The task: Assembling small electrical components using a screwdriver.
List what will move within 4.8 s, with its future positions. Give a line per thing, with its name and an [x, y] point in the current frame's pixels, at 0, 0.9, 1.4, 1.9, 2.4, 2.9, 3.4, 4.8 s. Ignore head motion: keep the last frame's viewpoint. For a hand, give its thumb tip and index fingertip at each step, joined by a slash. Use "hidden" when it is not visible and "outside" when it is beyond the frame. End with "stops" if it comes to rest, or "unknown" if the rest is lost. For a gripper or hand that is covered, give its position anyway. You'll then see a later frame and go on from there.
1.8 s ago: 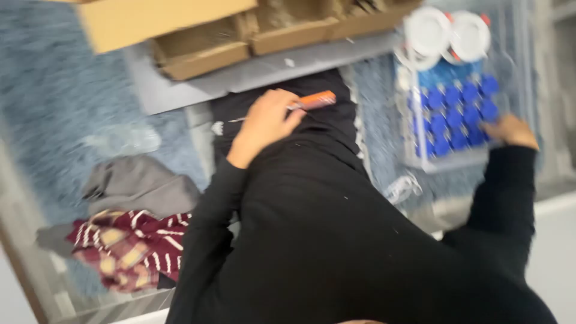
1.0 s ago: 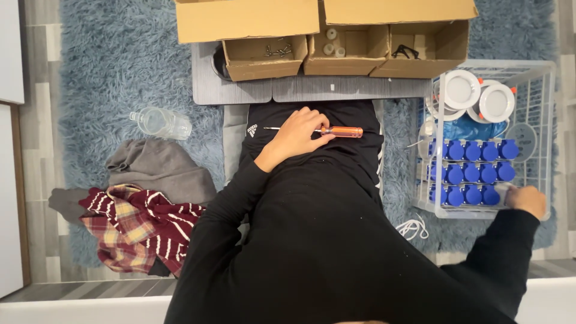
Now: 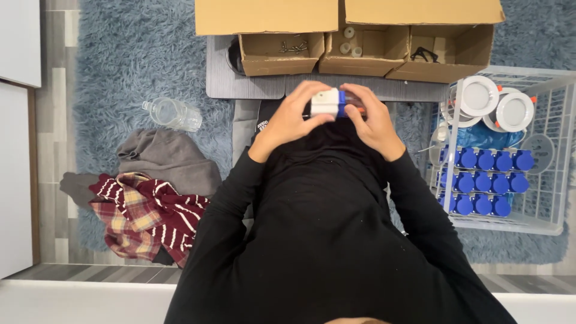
orange-handled screwdriver: [329, 127] [331, 115] [331, 115] [331, 115] [331, 115] [331, 115] [331, 115] hidden
white and blue electrical socket: [328, 103] [320, 91] stops
left hand: [332, 120]/[331, 90] [317, 88]/[322, 77] [326, 91]/[317, 77] [321, 88]/[313, 82] [313, 90]/[321, 78] [327, 94]/[317, 78] [324, 88]/[307, 85] [334, 113]/[335, 108]
right hand: [346, 107]/[344, 87] [352, 103]/[354, 88] [312, 104]/[323, 75] stops

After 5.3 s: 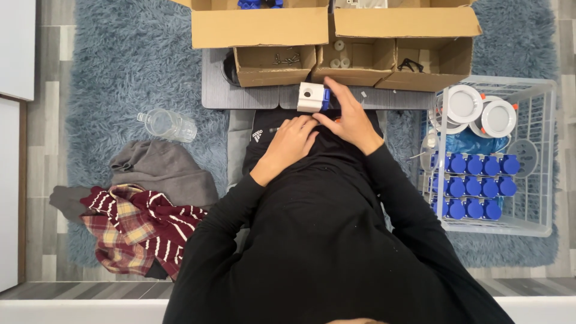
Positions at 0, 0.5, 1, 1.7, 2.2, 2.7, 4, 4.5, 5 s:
orange-handled screwdriver: hidden [331, 142] [393, 119] [384, 117] [383, 120] [380, 123] [380, 121] stops
left hand: [315, 133]/[317, 123] [321, 145]/[321, 141] [311, 111]/[313, 93] [327, 108]/[324, 91] [326, 107]/[323, 90] [328, 109]/[327, 88] [327, 108]/[326, 83] [325, 108]/[326, 82] [321, 109]/[325, 81]
right hand: [315, 115]/[326, 78] [348, 146]/[347, 135] [424, 120]/[423, 118] [412, 121]/[413, 118] [406, 120]/[404, 121] [416, 115]/[400, 109] [413, 115]/[399, 114] [401, 124]/[405, 113] [401, 124]/[406, 113]

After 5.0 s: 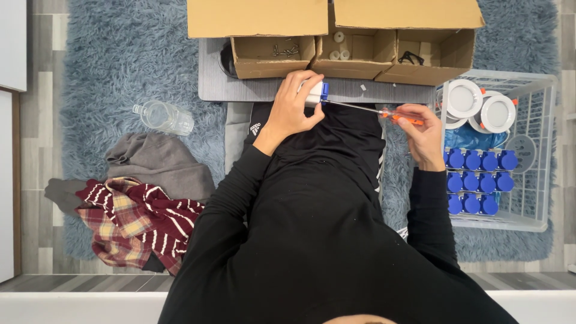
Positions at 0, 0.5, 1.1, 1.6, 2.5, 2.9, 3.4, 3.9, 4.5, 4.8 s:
orange-handled screwdriver: [379, 112] [381, 113] [381, 113] [382, 112] [384, 112] [383, 113] [386, 113] [387, 114] [393, 110] [390, 104]
left hand: [320, 103]/[324, 74] [321, 103]/[324, 76] [322, 103]/[324, 76] [323, 103]/[324, 77] [323, 103]/[324, 77] [324, 102]/[324, 77] [325, 102]/[324, 76] [331, 103]/[334, 96] [291, 59]/[292, 54] [323, 108]/[324, 80]
right hand: [400, 119]/[405, 107] [405, 115]/[408, 107] [404, 118]/[409, 106] [407, 116]/[410, 107] [412, 109]/[408, 108] [416, 106]/[404, 107] [412, 117]/[412, 112] [415, 118]/[414, 114] [421, 121]/[422, 114] [422, 114]/[420, 105]

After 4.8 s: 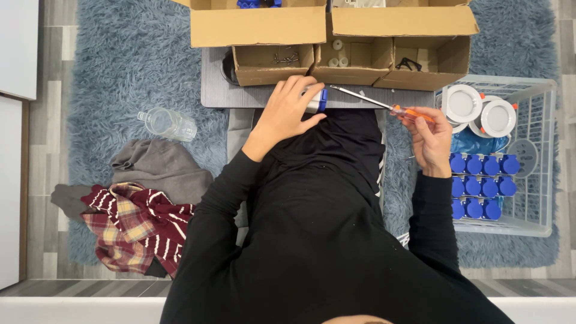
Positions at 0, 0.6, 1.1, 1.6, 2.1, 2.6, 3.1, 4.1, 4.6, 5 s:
orange-handled screwdriver: [389, 107] [384, 114] [379, 117] [378, 116] [377, 118] stops
left hand: [322, 111]/[323, 84] [313, 114]/[324, 97] [325, 111]/[320, 106] stops
right hand: [421, 117]/[419, 108] [421, 116]/[415, 111] [414, 116]/[408, 111] [414, 115]/[408, 111] [408, 114]/[400, 114] [402, 120]/[398, 111] [403, 119]/[404, 111] [403, 116]/[401, 111] [405, 113]/[399, 112] [408, 112]/[394, 112]

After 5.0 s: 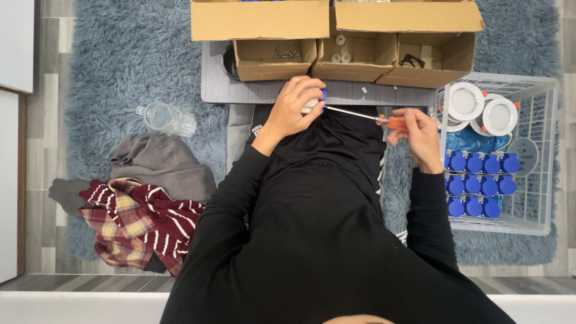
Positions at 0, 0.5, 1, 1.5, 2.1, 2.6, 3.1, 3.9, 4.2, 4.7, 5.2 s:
orange-handled screwdriver: [376, 118] [377, 117] [378, 118] [380, 115] [379, 116] [380, 117] [380, 118] [386, 117] [391, 116] [389, 109] [387, 110]
left hand: [325, 102]/[322, 99] [325, 102]/[322, 99] [325, 103]/[323, 99] [322, 108]/[322, 99] [321, 109]/[322, 99] [321, 108]/[325, 95] [320, 108]/[325, 94] [330, 103]/[329, 100] [308, 73]/[299, 76] [323, 108]/[319, 85] [323, 111]/[324, 79]
right hand: [410, 110]/[396, 110] [411, 110]/[398, 110] [409, 113]/[398, 111] [398, 123]/[404, 110] [398, 122]/[403, 106] [404, 122]/[406, 115] [408, 114]/[402, 112] [417, 119]/[411, 115] [422, 121]/[417, 116] [422, 119]/[415, 108] [426, 115]/[418, 108]

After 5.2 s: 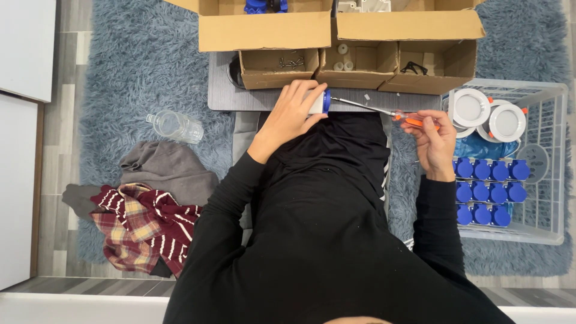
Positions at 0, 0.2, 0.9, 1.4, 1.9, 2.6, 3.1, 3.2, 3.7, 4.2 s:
orange-handled screwdriver: [391, 113] [391, 114] [386, 118] [386, 119] [385, 120] stops
left hand: [326, 115]/[326, 83] [328, 117]/[330, 90] [327, 111]/[325, 105] [326, 111]/[327, 105] stops
right hand: [431, 117]/[423, 111] [431, 116]/[423, 110] [426, 118]/[418, 113] [423, 118]/[417, 113] [420, 118]/[415, 113] [409, 124]/[405, 118] [408, 121]/[402, 114] stops

